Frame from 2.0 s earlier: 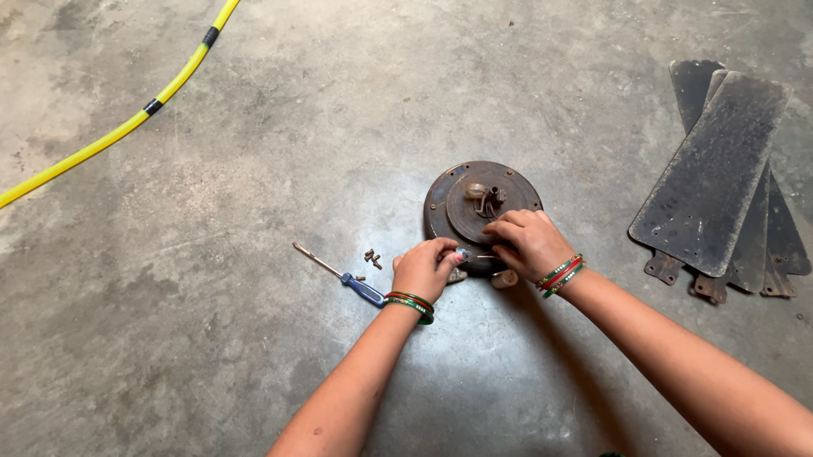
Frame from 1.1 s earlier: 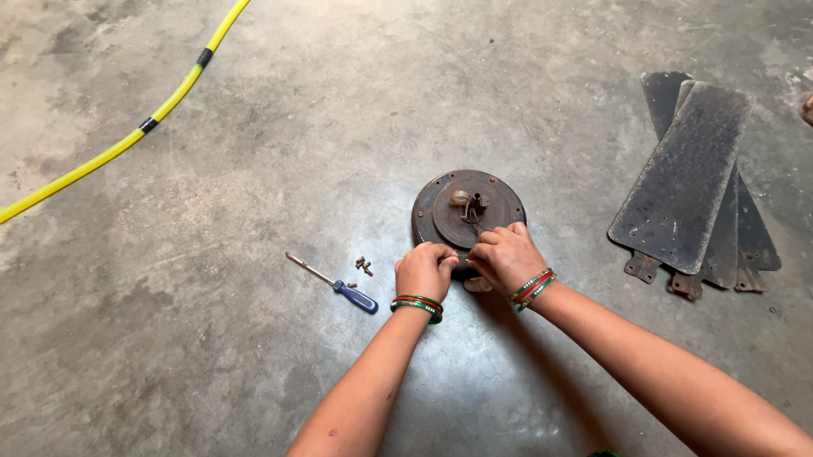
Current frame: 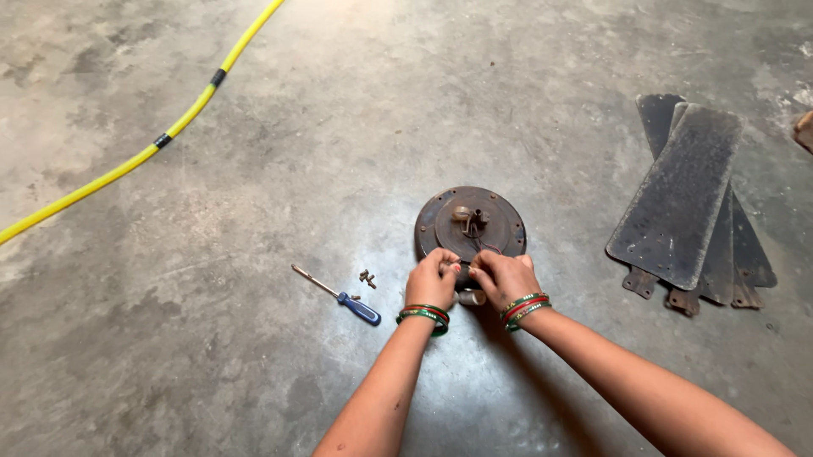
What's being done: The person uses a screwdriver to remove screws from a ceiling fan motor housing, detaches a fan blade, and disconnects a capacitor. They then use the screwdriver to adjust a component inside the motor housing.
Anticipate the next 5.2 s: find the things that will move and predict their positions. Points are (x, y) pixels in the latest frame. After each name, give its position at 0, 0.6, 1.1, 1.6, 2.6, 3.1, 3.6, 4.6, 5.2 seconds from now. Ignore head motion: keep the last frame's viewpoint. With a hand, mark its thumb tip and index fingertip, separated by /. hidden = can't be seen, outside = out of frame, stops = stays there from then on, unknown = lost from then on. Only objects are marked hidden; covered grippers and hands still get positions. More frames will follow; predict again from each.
off-white capacitor with dark wires: (471, 297) (484, 319) (482, 325) (492, 322) (550, 219) (608, 197) (609, 204) stops
white capacitor with light wires: (446, 306) (446, 306) (446, 306) (446, 306) (446, 306) (446, 306) (446, 306) (491, 323) (475, 341)
left hand: (456, 266)/(454, 262) (455, 278)/(455, 278) (439, 274)/(442, 276) (427, 264)/(433, 267) (504, 190)/(502, 181) (502, 218)/(500, 201) (467, 269)/(464, 261) (463, 289)/(473, 290) (460, 295)/(470, 302)
right hand: (474, 271)/(476, 271) (474, 283)/(471, 281) (468, 290)/(468, 290) (477, 286)/(478, 285) (540, 229)/(547, 211) (622, 203)/(623, 195) (503, 262)/(503, 259) (494, 271)/(490, 257) (468, 279)/(468, 275)

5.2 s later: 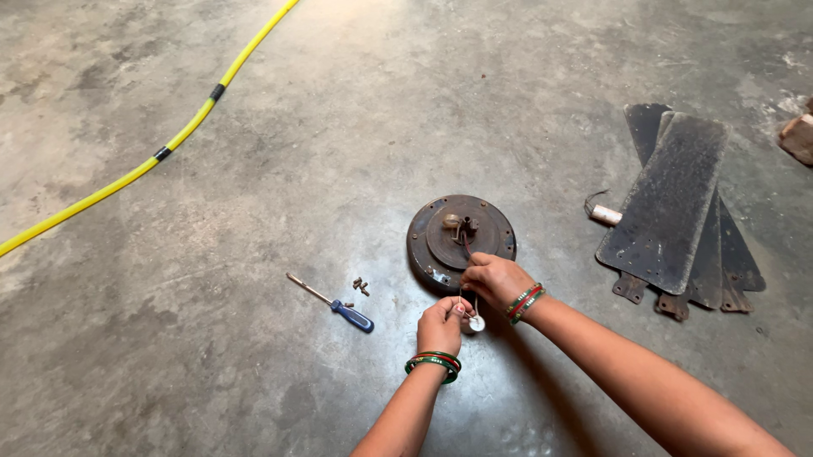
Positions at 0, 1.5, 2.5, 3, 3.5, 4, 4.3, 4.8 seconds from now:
white capacitor with light wires: (474, 324) (472, 325) (453, 307) (444, 298) (459, 305) (482, 300) (515, 287) hidden
left hand: (460, 302)/(470, 309) (472, 290)/(474, 294) (455, 258)/(455, 261) (448, 257)/(448, 264) (461, 261)/(465, 264) (461, 271)/(463, 266) (467, 253)/(453, 251) (438, 258)/(440, 261)
right hand: (468, 286)/(468, 283) (479, 273)/(480, 280) (465, 269)/(464, 276) (469, 261)/(468, 266) (484, 258)/(486, 250) (476, 254)/(471, 256) (490, 248)/(487, 253) (496, 242)/(493, 242)

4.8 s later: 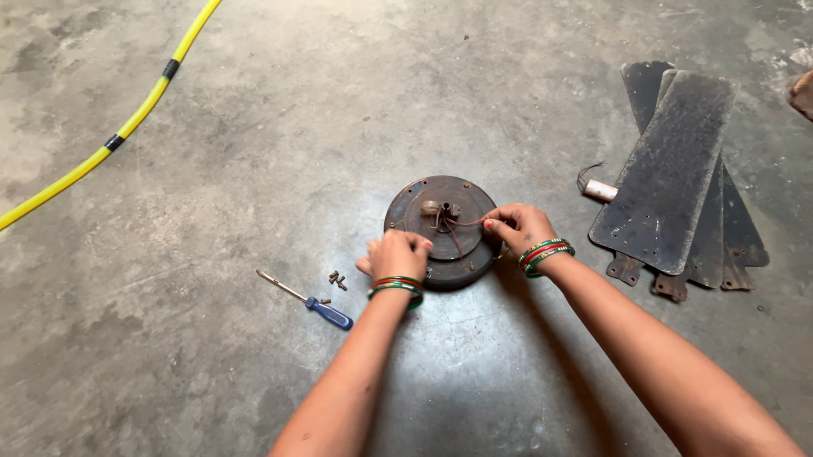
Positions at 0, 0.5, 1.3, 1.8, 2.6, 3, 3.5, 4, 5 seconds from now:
white capacitor with light wires: hidden hidden (524, 244) (535, 241) (536, 225) (506, 232) (523, 228) (522, 230) (521, 223)
left hand: (426, 244)/(429, 246) (426, 224)/(420, 212) (461, 240)/(453, 229) (485, 227)/(483, 234) (488, 216)/(491, 227) (491, 209)/(494, 216) (491, 202)/(494, 208) (492, 201)/(497, 205) (494, 205)/(499, 213)
right hand: (489, 224)/(486, 223) (488, 222)/(488, 218) (510, 253)/(511, 234) (532, 245)/(528, 238) (532, 227)/(534, 225) (512, 220)/(515, 213) (515, 205)/(510, 212) (515, 199)/(510, 214) (508, 197)/(507, 203)

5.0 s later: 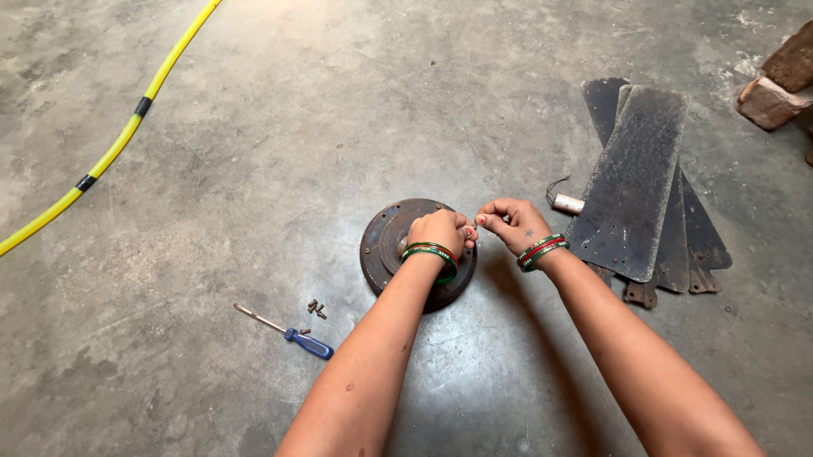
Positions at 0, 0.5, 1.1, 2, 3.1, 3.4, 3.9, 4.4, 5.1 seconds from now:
white capacitor with light wires: (495, 243) (495, 239) hidden hidden (480, 246) (482, 251) (483, 256) (483, 256) (503, 261)
right hand: (480, 218)/(479, 224) (476, 219)/(476, 226) (482, 216)/(483, 225) (482, 229)/(482, 230) (480, 225)/(482, 225) (486, 234)/(483, 225) (488, 234)/(489, 250) (484, 247)/(489, 240) (489, 233)/(486, 239)

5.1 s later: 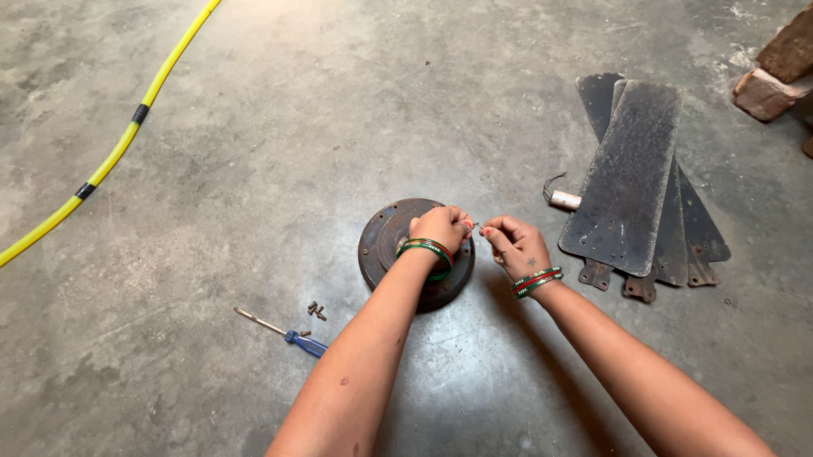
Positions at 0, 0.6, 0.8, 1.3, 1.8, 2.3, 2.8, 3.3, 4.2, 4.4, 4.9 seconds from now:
white capacitor with light wires: (499, 256) (518, 241) (524, 236) (587, 165) (548, 171) stops
left hand: (468, 223)/(469, 232) (467, 219)/(468, 225) (464, 223)/(471, 222) (469, 235)/(474, 224) (401, 230)/(398, 210) (420, 277)/(416, 270) (426, 286)/(423, 277) (386, 270)/(390, 268) (442, 267)/(435, 279) (447, 268)/(444, 281) (426, 285)/(420, 290)
right hand: (486, 230)/(483, 236) (507, 245)/(506, 250) (528, 216)/(524, 220) (590, 164)/(590, 160) (536, 201)/(550, 180) (477, 247)/(475, 244) (466, 266)/(469, 271) (480, 249)/(489, 261) (458, 285)/(457, 290) (459, 280)/(458, 290) (468, 247)/(472, 251)

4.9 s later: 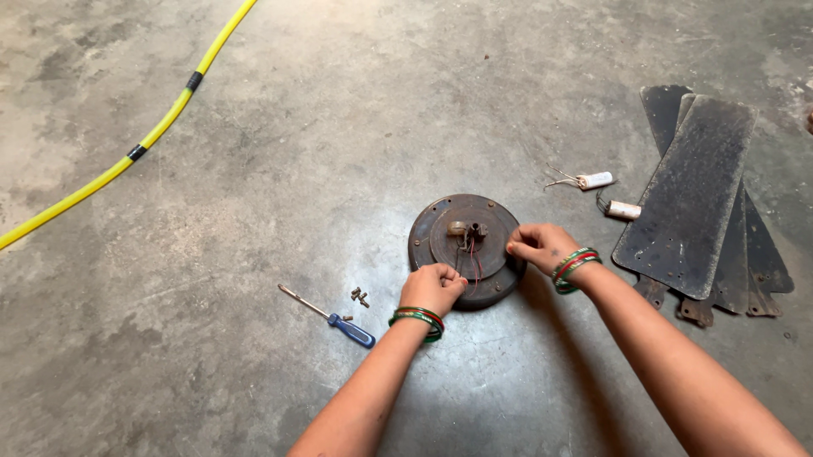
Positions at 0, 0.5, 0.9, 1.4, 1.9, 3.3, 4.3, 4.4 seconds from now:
round dark fan motor housing: (466, 251) (466, 251) (464, 246) (462, 245) (463, 248) (477, 222) (474, 233) (479, 238)
left hand: (464, 283)/(456, 286) (443, 239)/(438, 217) (440, 221)/(442, 205) (464, 253)/(455, 224) (464, 250)/(459, 224) (440, 216)/(434, 215) (430, 238)/(424, 233) (437, 234)/(433, 229)
right hand: (509, 249)/(512, 253) (486, 237)/(479, 225) (483, 242)/(479, 230) (490, 247)/(479, 238) (492, 250)/(478, 241) (501, 205)/(519, 212) (498, 232)/(520, 230) (507, 237)/(527, 239)

